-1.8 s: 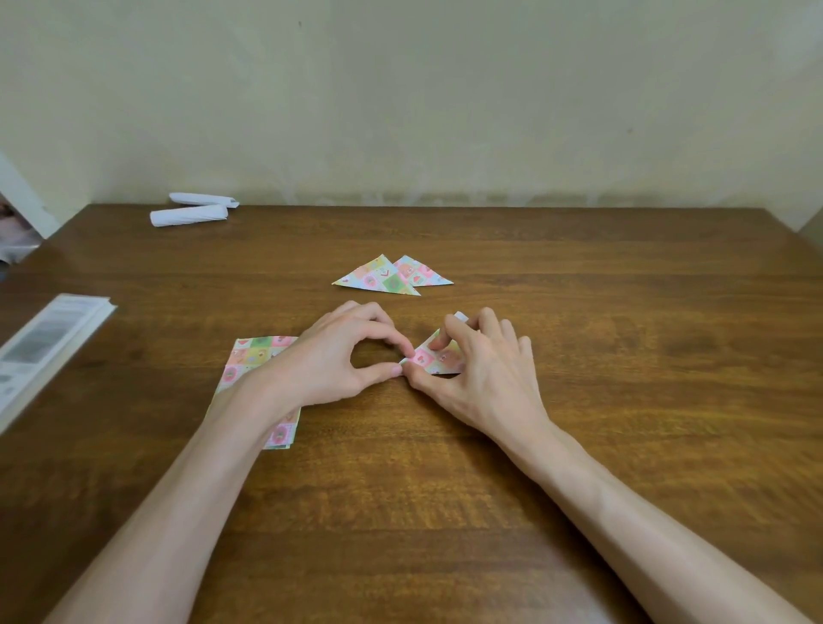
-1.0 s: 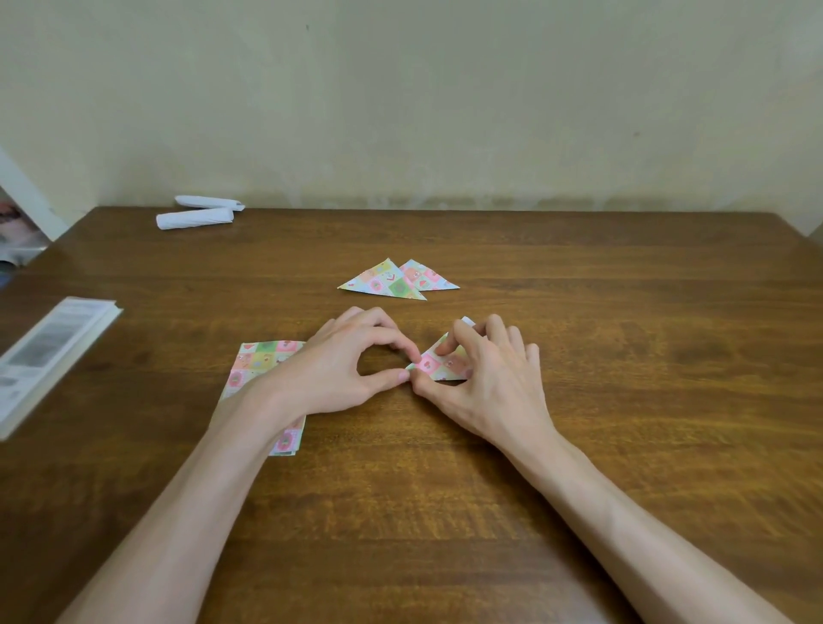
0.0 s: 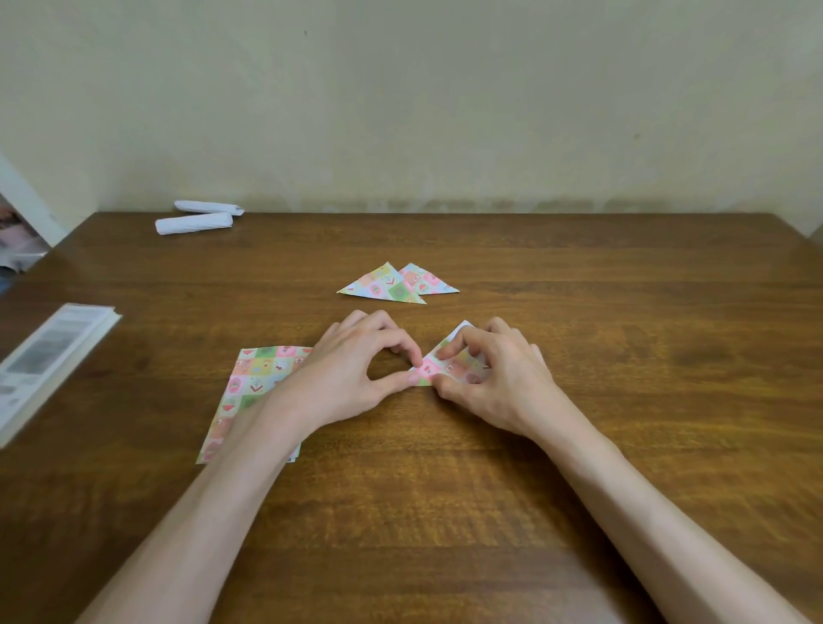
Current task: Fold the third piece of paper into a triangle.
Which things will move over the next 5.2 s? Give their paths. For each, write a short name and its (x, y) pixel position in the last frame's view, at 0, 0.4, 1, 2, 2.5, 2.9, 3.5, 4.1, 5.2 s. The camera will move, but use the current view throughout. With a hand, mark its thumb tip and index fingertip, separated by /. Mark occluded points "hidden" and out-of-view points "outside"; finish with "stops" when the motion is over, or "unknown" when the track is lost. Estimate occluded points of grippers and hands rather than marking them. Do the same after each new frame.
pastel patterned paper folded into a triangle: (450, 364) (455, 360) (468, 358) (468, 364) (457, 381) (443, 377) (436, 364) (432, 358) (433, 357)
left hand: (425, 374)/(423, 362) (427, 372)/(428, 365) (423, 368)/(459, 370) (395, 363)/(451, 376) (405, 349)/(412, 350) (433, 372)/(429, 360) (430, 365)/(421, 365) (424, 385)/(426, 383) (431, 397)/(428, 381)
right hand: (431, 379)/(440, 359) (447, 378)/(454, 325) (464, 379)/(473, 323) (540, 357)/(493, 323) (501, 378)/(483, 357) (479, 380)/(468, 369) (460, 394)/(454, 387) (446, 399)/(448, 398) (433, 380)/(446, 387)

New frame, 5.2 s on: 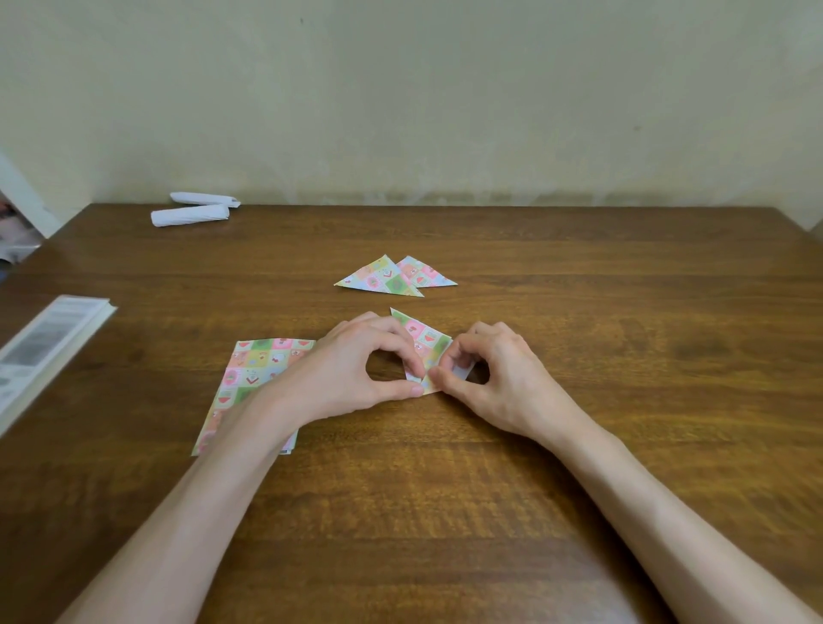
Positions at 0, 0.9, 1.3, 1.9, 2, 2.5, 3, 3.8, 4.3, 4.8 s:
pastel patterned paper folded into a triangle: (430, 350) (429, 352) (430, 353) (432, 354) (433, 353) (437, 355) (435, 358) (451, 370) (449, 355) (440, 351)
left hand: (427, 390)/(425, 374) (428, 389)/(426, 374) (422, 389)/(432, 378) (427, 387)/(430, 377) (429, 389)/(429, 378) (430, 386)/(429, 376) (427, 384)/(425, 346) (431, 380)/(439, 304) (418, 347)/(438, 292) (410, 358)/(421, 361)
right hand: (430, 373)/(443, 380) (430, 388)/(437, 365) (415, 387)/(436, 366) (424, 386)/(435, 356) (430, 385)/(437, 349) (447, 386)/(439, 339) (459, 372)/(448, 331) (448, 399)/(430, 324) (440, 395)/(448, 294) (441, 400)/(439, 374)

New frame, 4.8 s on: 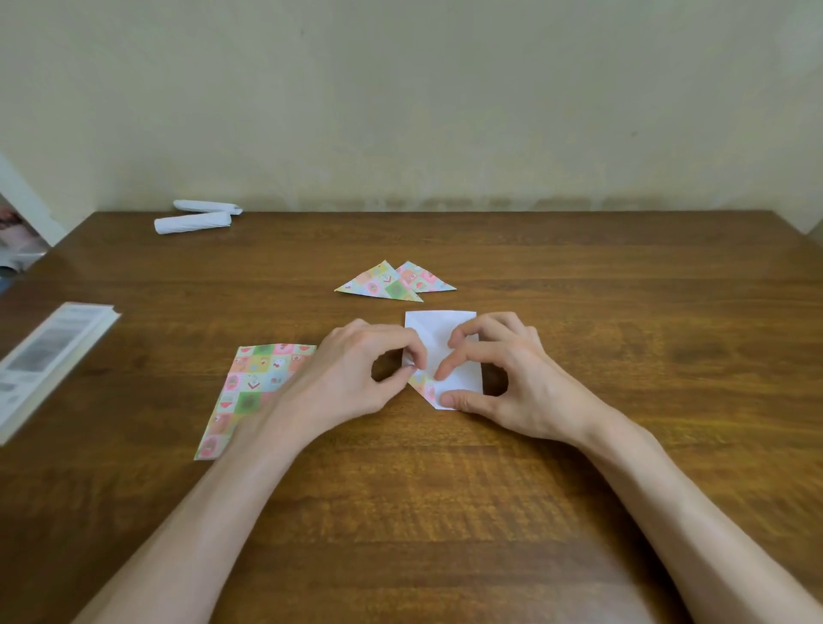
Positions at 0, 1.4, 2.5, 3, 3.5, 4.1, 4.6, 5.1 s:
pastel patterned paper folded into a triangle: (440, 355) (442, 344) (440, 345) (440, 344) (440, 343) (433, 339) stops
left hand: (410, 362)/(420, 365) (423, 355)/(408, 367) (429, 353)/(405, 370) (429, 354)/(405, 361) (424, 359)/(418, 355) (426, 359)/(425, 356) (422, 368)/(425, 362) (415, 368)/(423, 361)
right hand: (441, 404)/(439, 378) (459, 358)/(478, 374) (457, 354)/(477, 370) (457, 354)/(477, 370) (458, 352)/(478, 369) (431, 363)/(433, 361) (418, 367)/(437, 368) (407, 370)/(436, 366)

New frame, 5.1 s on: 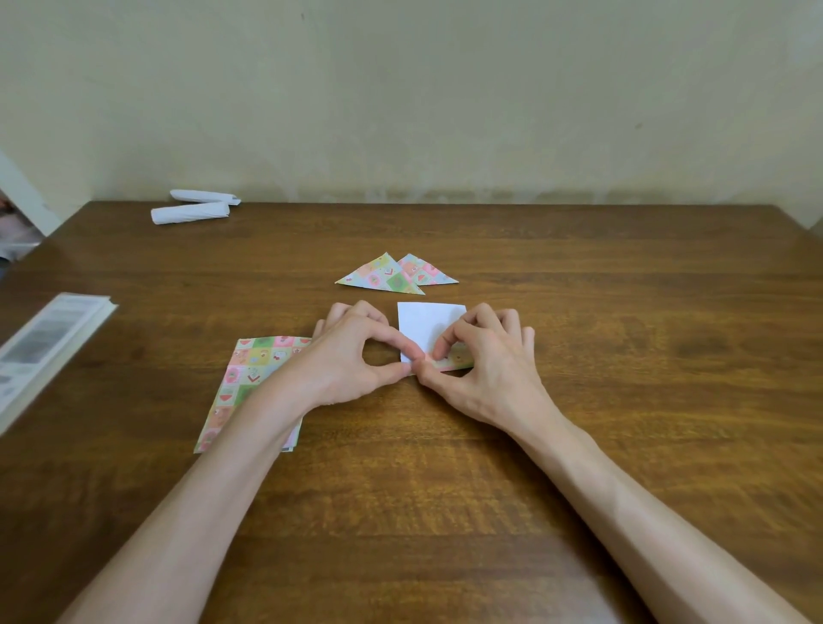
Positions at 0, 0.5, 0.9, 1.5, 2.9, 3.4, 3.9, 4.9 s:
pastel patterned paper folded into a triangle: (430, 335) (428, 336) (433, 339) (437, 338) (450, 348) (430, 377) (431, 384) (428, 368)
left hand: (417, 362)/(425, 354) (417, 363)/(426, 356) (432, 359)/(423, 357) (435, 359)/(424, 356) (435, 361)/(433, 359) (425, 367)/(439, 357) (437, 367)/(440, 368) (436, 378)/(442, 321)
right hand: (409, 363)/(438, 359) (416, 364)/(438, 354) (433, 363)/(439, 334) (465, 362)/(458, 302) (470, 342)/(465, 306) (478, 362)/(448, 337) (468, 387)/(459, 376) (450, 373)/(451, 361)

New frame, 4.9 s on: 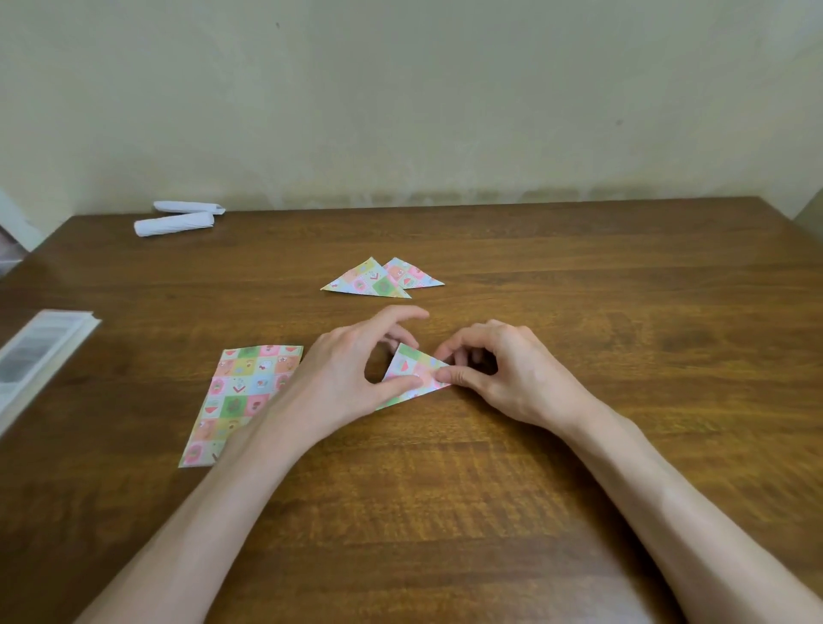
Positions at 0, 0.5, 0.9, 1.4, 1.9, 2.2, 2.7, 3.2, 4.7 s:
left hand: (422, 382)/(426, 324) (419, 382)/(415, 320) (419, 379)/(420, 334) (417, 370)/(420, 364) (395, 395)/(415, 373) (386, 402)/(408, 374) (378, 409)/(408, 374) (388, 405)/(407, 375) (402, 400)/(419, 377)
right hand: (436, 376)/(437, 364) (434, 374)/(428, 361) (439, 369)/(430, 359) (438, 370)/(421, 365) (417, 386)/(424, 376) (388, 400)/(418, 378) (378, 411)/(413, 380) (387, 403)/(412, 377) (481, 370)/(444, 311)

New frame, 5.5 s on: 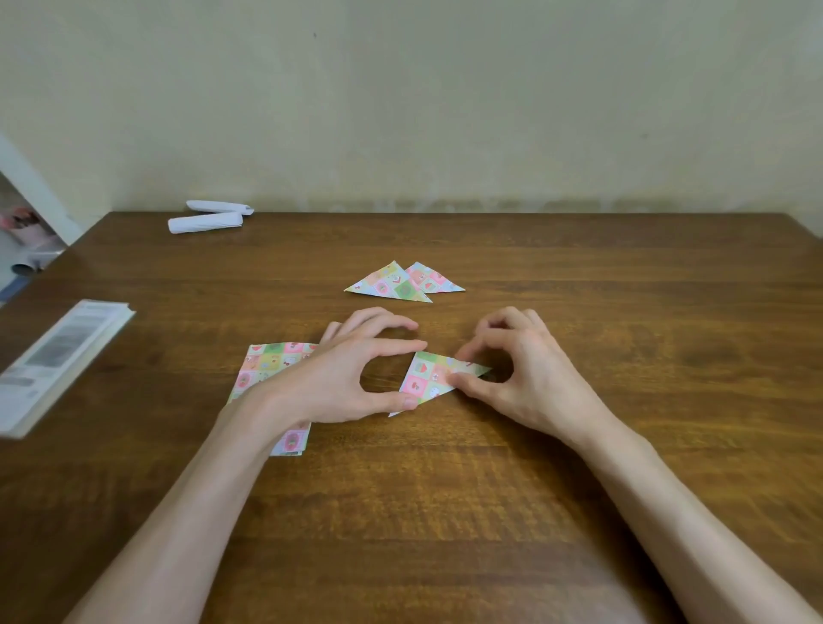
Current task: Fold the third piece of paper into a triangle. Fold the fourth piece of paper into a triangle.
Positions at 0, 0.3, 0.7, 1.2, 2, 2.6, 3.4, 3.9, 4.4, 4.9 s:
pastel patterned paper folded into a triangle: (435, 377) (425, 359) (419, 331) (434, 281) stops
pastel patterned paper sheet: (264, 367) (264, 367) (264, 367) (264, 367) (241, 406) (231, 412) (257, 403) (426, 345) (445, 341) (438, 340)
remaining pastel patterned paper sheets: hidden hidden hidden hidden hidden hidden (342, 403) (305, 417) (304, 405) (303, 400)
left hand: (417, 399)/(432, 344) (430, 360)/(431, 322) (402, 321)/(408, 314) (394, 315)/(396, 285) (296, 266)/(300, 241) (307, 277)/(314, 253) (309, 272)/(316, 250) (397, 376)/(395, 353) (373, 341)/(361, 343) (375, 306)/(388, 295)
right hand: (451, 380)/(458, 363) (456, 357)/(460, 352) (457, 341)/(466, 347) (470, 286)/(475, 290) (292, 368)/(319, 329) (306, 366)/(310, 349) (329, 349)/(337, 349) (466, 308)/(470, 316) (475, 308)/(477, 317) (469, 307)/(470, 315)

